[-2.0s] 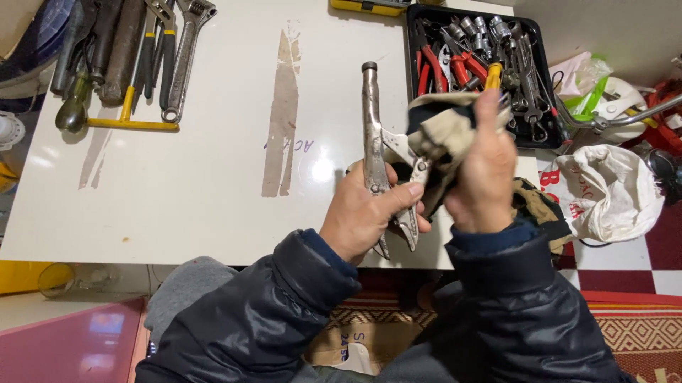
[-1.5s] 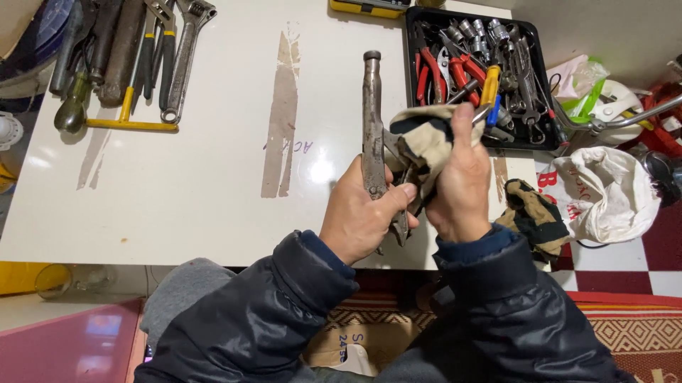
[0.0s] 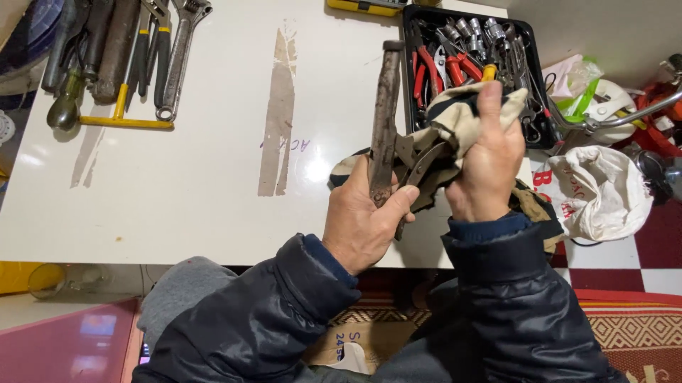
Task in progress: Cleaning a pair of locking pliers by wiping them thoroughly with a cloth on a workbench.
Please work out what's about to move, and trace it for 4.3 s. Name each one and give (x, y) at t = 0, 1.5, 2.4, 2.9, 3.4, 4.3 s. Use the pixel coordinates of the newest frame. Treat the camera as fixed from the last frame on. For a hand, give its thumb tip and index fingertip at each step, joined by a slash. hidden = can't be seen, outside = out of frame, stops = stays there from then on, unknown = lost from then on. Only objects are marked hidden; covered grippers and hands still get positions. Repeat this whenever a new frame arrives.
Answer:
silver locking pliers: (390, 144) (367, 135) (359, 141) (371, 149) (371, 151) (374, 154)
beige and black cloth: (453, 130) (424, 138) (414, 136) (440, 128) (435, 127) (447, 132)
left hand: (416, 187)/(398, 186) (402, 173)/(386, 166) (398, 173)/(378, 167) (407, 183)/(387, 175) (405, 178)/(385, 171) (410, 191)/(388, 182)
right hand: (501, 86)/(480, 93) (392, 116)/(403, 129) (392, 128)/(397, 138) (464, 98)/(456, 110) (448, 97)/(444, 103) (472, 94)/(468, 100)

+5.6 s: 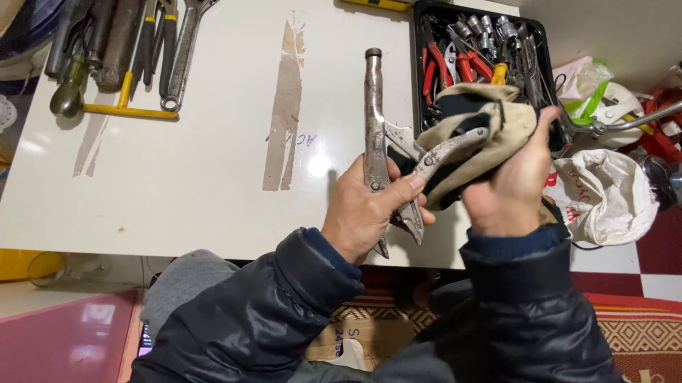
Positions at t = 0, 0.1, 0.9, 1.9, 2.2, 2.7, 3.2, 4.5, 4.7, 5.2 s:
silver locking pliers: (388, 145) (383, 141) (369, 124) (379, 124) (386, 132) (379, 130) (388, 136) (400, 176) (408, 169) (408, 170)
beige and black cloth: (480, 136) (466, 138) (453, 164) (396, 180) (423, 158) (404, 140) (413, 149) (406, 155) (428, 167) (432, 165)
left hand: (420, 182)/(394, 176) (416, 173)/(392, 169) (349, 132)/(380, 154) (357, 134)/(387, 152) (369, 139)/(401, 156) (374, 148)/(391, 176) (387, 155)/(395, 183) (452, 232)/(388, 189) (456, 235)/(391, 210) (455, 247)/(390, 204)
right hand: (560, 109)/(491, 79) (542, 113)/(481, 112) (490, 117)/(457, 106) (391, 183)/(386, 170) (432, 138)/(428, 141) (397, 150)/(399, 137) (408, 157)/(406, 148) (396, 164)/(392, 150) (425, 121)/(421, 110) (445, 124)/(438, 111)

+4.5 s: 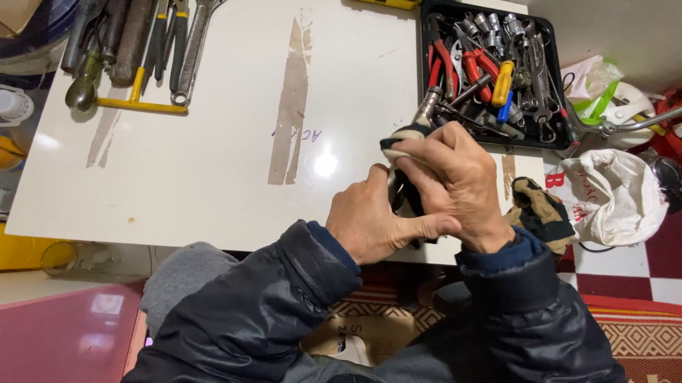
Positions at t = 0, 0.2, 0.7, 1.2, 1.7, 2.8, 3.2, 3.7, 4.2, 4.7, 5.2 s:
silver locking pliers: (403, 170) (411, 163) (411, 163) (417, 172) (416, 164) (409, 166) (409, 166) (384, 143) (396, 145) (416, 166) (424, 165)
beige and black cloth: (409, 149) (430, 161) (435, 159) (438, 174) (447, 164) (429, 155) (420, 164) (515, 145) (479, 164) (454, 166) (450, 200)
left hand: (453, 224)/(391, 183) (458, 228)/(393, 205) (456, 239)/(393, 198) (420, 228)/(394, 200) (422, 229)/(397, 201) (412, 220)/(396, 194) (417, 224)/(399, 192) (416, 187)/(384, 165) (434, 196)/(394, 168) (449, 232)/(430, 192) (405, 218)/(391, 188)
right hand: (399, 158)/(395, 144) (428, 116)/(424, 104) (448, 118)/(441, 105) (442, 122)/(451, 111) (467, 108)/(474, 92) (435, 118)/(442, 101) (413, 140)/(412, 119) (568, 99)/(558, 114) (514, 106)/(489, 106) (460, 107)/(433, 120) (437, 151)/(427, 144)

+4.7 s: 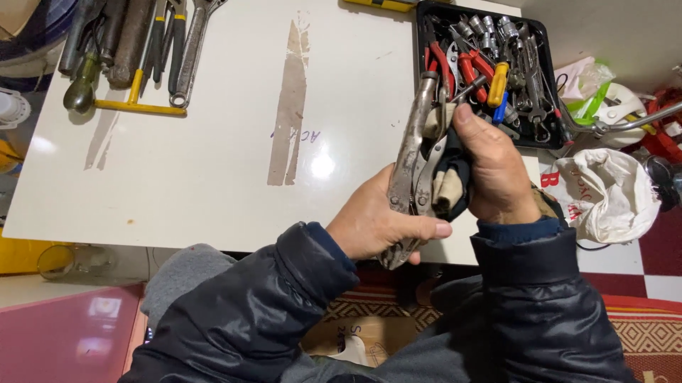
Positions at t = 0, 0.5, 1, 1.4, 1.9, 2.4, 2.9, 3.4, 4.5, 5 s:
silver locking pliers: (416, 165) (423, 164) (407, 184) (377, 175) (415, 136) (426, 139) (432, 143) (397, 126) (411, 144) (431, 173)
beige and black cloth: (453, 165) (450, 198) (416, 210) (415, 185) (423, 187) (465, 197) (465, 193) (434, 173) (507, 115) (481, 128)
left hand: (449, 229)/(430, 190) (405, 217)/(391, 187) (361, 184)/(384, 163) (379, 188)/(364, 145) (383, 157)/(390, 152) (370, 156)/(383, 182) (397, 168)/(424, 191) (410, 161)/(436, 159) (424, 179)/(427, 191) (449, 211)/(440, 222)
right hand: (458, 107)/(432, 119) (436, 150)/(427, 143) (413, 204)/(424, 175) (400, 196)/(392, 184) (420, 182)/(413, 176) (447, 188)/(462, 182) (460, 207)/(455, 190) (420, 197)/(422, 177) (555, 119)/(550, 89) (500, 102)/(502, 85)

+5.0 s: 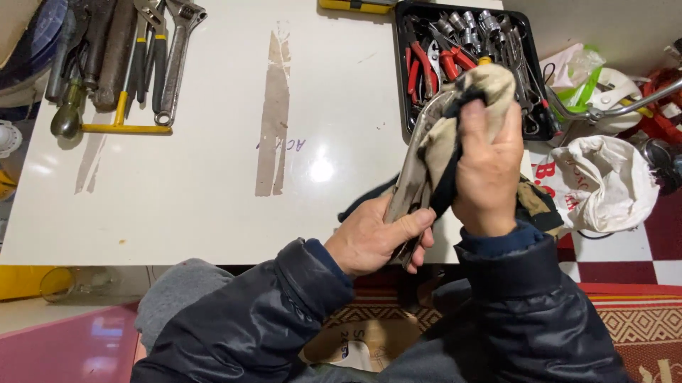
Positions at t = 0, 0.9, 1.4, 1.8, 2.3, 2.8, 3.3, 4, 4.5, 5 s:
silver locking pliers: (411, 176) (403, 168) (406, 164) (386, 151) (409, 168) (402, 183) (397, 186) (392, 190) (396, 186) (390, 190)
beige and black cloth: (456, 128) (448, 156) (477, 143) (445, 172) (452, 120) (429, 149) (424, 156) (420, 153) (425, 149) (418, 154)
left hand: (431, 213)/(425, 224) (421, 205)/(422, 214) (423, 200)/(427, 209) (404, 189)/(406, 184) (422, 208)/(421, 213) (420, 214)/(414, 230) (415, 214)/(411, 232) (408, 214)/(400, 229) stops
right hand: (471, 101)/(474, 83) (457, 126)/(459, 127) (495, 105)/(498, 93) (459, 128)/(451, 129) (461, 101)/(468, 77) (426, 135)/(427, 124) (429, 136)/(429, 134) (432, 134)/(432, 134) (430, 127)/(431, 126) (420, 128)/(420, 128)

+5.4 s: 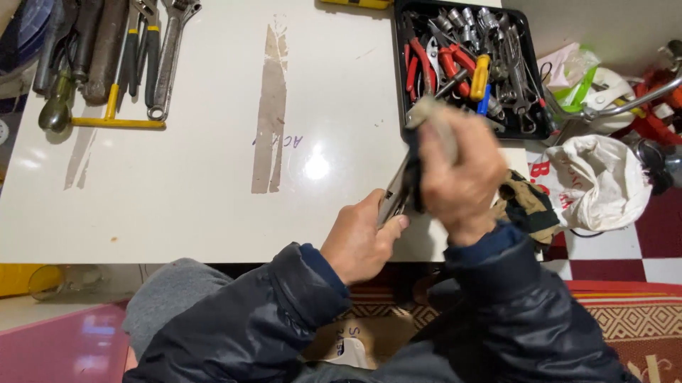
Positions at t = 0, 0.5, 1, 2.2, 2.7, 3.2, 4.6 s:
silver locking pliers: (395, 189) (394, 178) (410, 146) (404, 177) (414, 189) (417, 182) (408, 178)
beige and black cloth: (422, 144) (394, 160) (387, 186) (435, 145) (444, 138) (461, 125) (439, 150)
left hand: (402, 216)/(390, 221) (391, 216)/(383, 217) (389, 215)/(387, 229) (416, 211)/(411, 219) (423, 234)/(414, 235) (422, 230)/(416, 235) (423, 218)/(416, 226)
right hand: (418, 124)/(423, 119) (388, 157)/(392, 146) (375, 182)/(376, 174) (434, 113)/(436, 109) (438, 122)/(442, 101) (450, 129)/(453, 114) (447, 106)/(446, 105)

